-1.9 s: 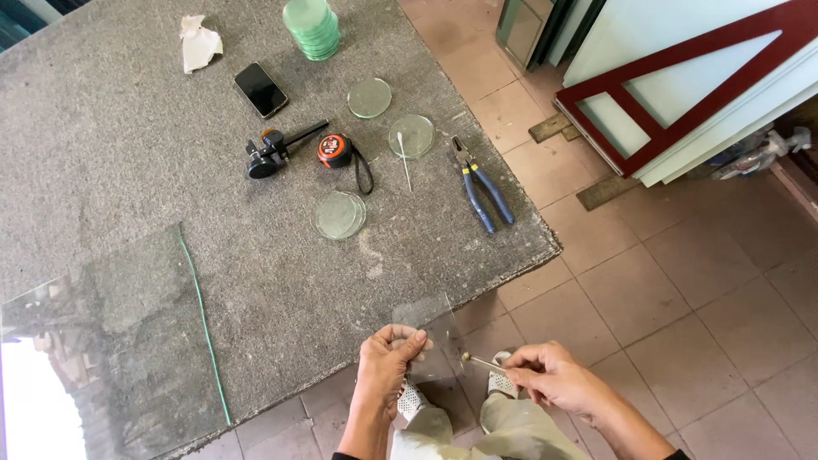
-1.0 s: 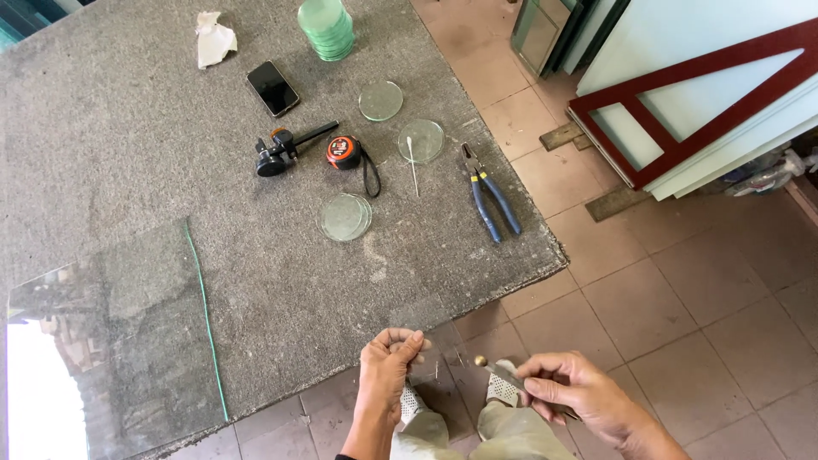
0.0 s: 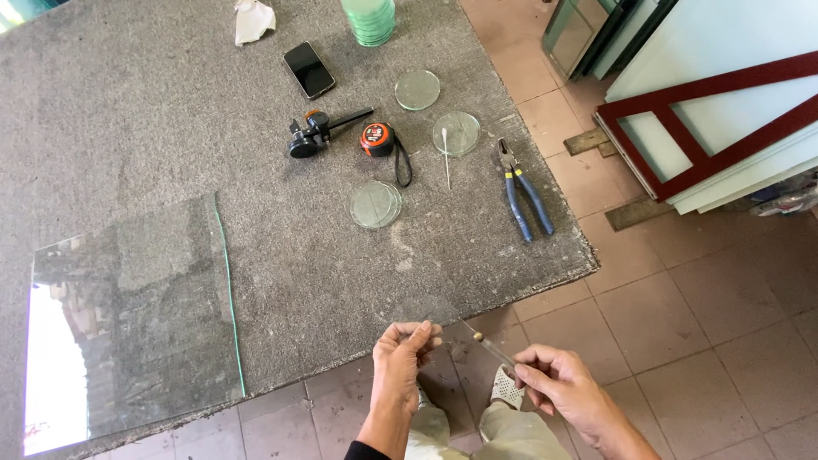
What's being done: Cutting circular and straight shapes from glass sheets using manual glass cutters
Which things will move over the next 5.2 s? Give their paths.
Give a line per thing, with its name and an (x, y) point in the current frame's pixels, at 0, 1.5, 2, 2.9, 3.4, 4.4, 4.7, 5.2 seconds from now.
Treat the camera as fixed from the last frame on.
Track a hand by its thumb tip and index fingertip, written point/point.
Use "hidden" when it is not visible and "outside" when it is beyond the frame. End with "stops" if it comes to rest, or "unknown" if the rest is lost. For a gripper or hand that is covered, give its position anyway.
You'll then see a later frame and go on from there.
small clear round glass piece: (428, 322) (418, 349) (353, 337) (352, 319) (368, 331) stops
silver pen-style glass cutter: (506, 362) (472, 346) (456, 247) (423, 250) stops
blue-handled pliers: (520, 189) (520, 189) (520, 189) (467, 368) (423, 411) (423, 397) (444, 406) (405, 403)
left hand: (429, 323)/(422, 325) (419, 347)/(419, 345) (348, 341)/(348, 333) (354, 319)/(343, 304) (369, 329)/(345, 304) stops
right hand: (514, 369)/(511, 377) (471, 355)/(469, 351) (454, 275)/(449, 246) (464, 408)/(458, 406) (432, 437)/(418, 427) (428, 413)/(430, 419) (457, 436)/(458, 431) (413, 436)/(402, 433)

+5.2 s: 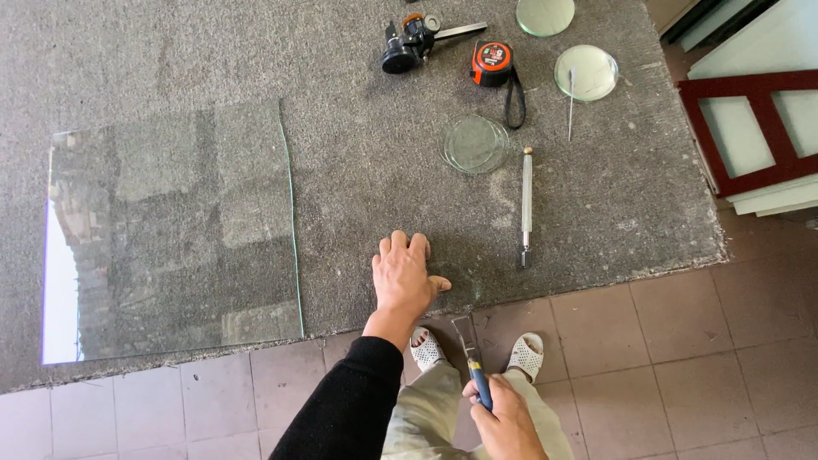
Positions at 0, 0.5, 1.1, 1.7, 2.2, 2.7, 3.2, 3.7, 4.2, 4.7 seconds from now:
blue-handled pliers: (476, 369) (469, 372) (462, 380) (460, 370) (465, 387) (459, 377) (466, 368) (463, 376) (473, 379) (470, 374)
right hand: (482, 404)/(469, 399) (468, 390)/(468, 392) (458, 406)/(449, 395) (456, 385)/(457, 394) (462, 404)/(464, 384) (456, 401)/(447, 398) (463, 383)/(460, 382) (463, 400)/(462, 401) (469, 414)/(467, 412) (464, 409)/(462, 408)

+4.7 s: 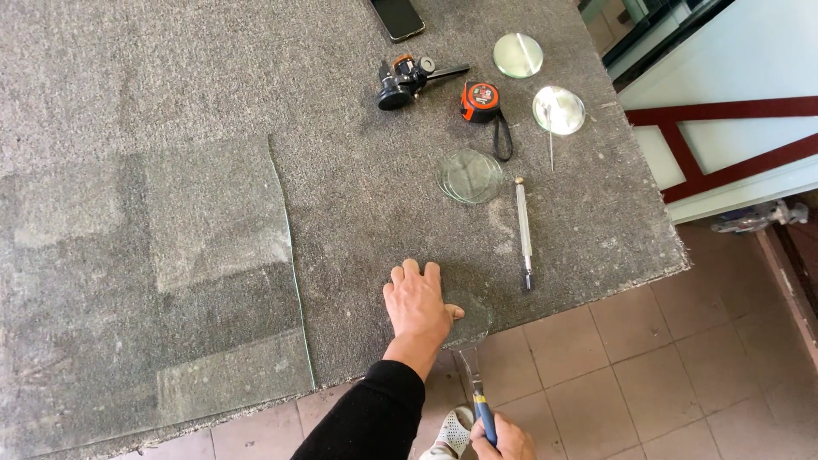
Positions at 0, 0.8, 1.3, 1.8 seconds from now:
blue-handled pliers: (481, 400) (559, 297) (609, 232) (592, 209)

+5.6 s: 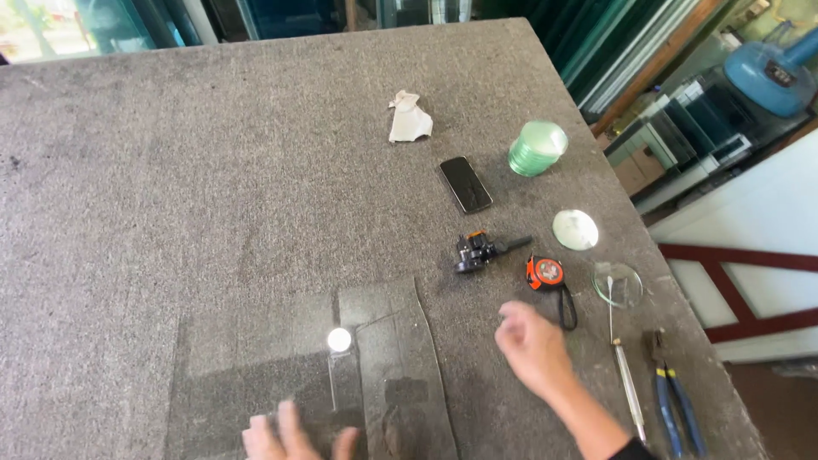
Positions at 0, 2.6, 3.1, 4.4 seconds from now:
black circle glass cutter with arm: (481, 252) (705, 450) (686, 445) (420, 326)
large clear glass sheet: (307, 390) (283, 402) stops
left hand: (350, 428)/(285, 408) outside outside/(696, 448) (392, 323)/(383, 293)
right hand: (498, 331)/(497, 313) (774, 381)/(747, 401) (723, 377)/(730, 389) (474, 323)/(474, 323)

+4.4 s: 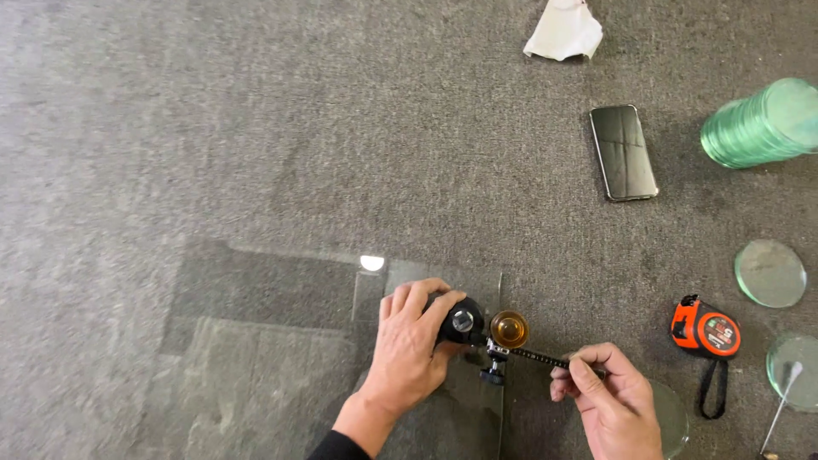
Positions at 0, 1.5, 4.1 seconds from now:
black circle glass cutter with arm: (492, 339) (509, 270) (490, 351)
left hand: (464, 342)/(463, 298) (450, 271)/(450, 278) (439, 309)/(451, 303)
right hand: (576, 368)/(574, 367) (523, 222)/(524, 202) unknown

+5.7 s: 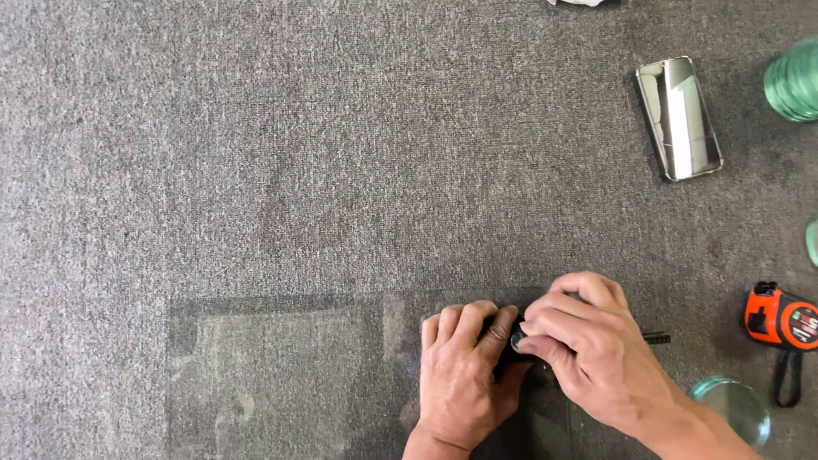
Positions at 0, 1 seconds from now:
large clear glass sheet: (358, 390) (365, 335)
left hand: (534, 353)/(514, 310) (469, 415)/(404, 366)
right hand: (516, 344)/(532, 342) outside/(746, 400)

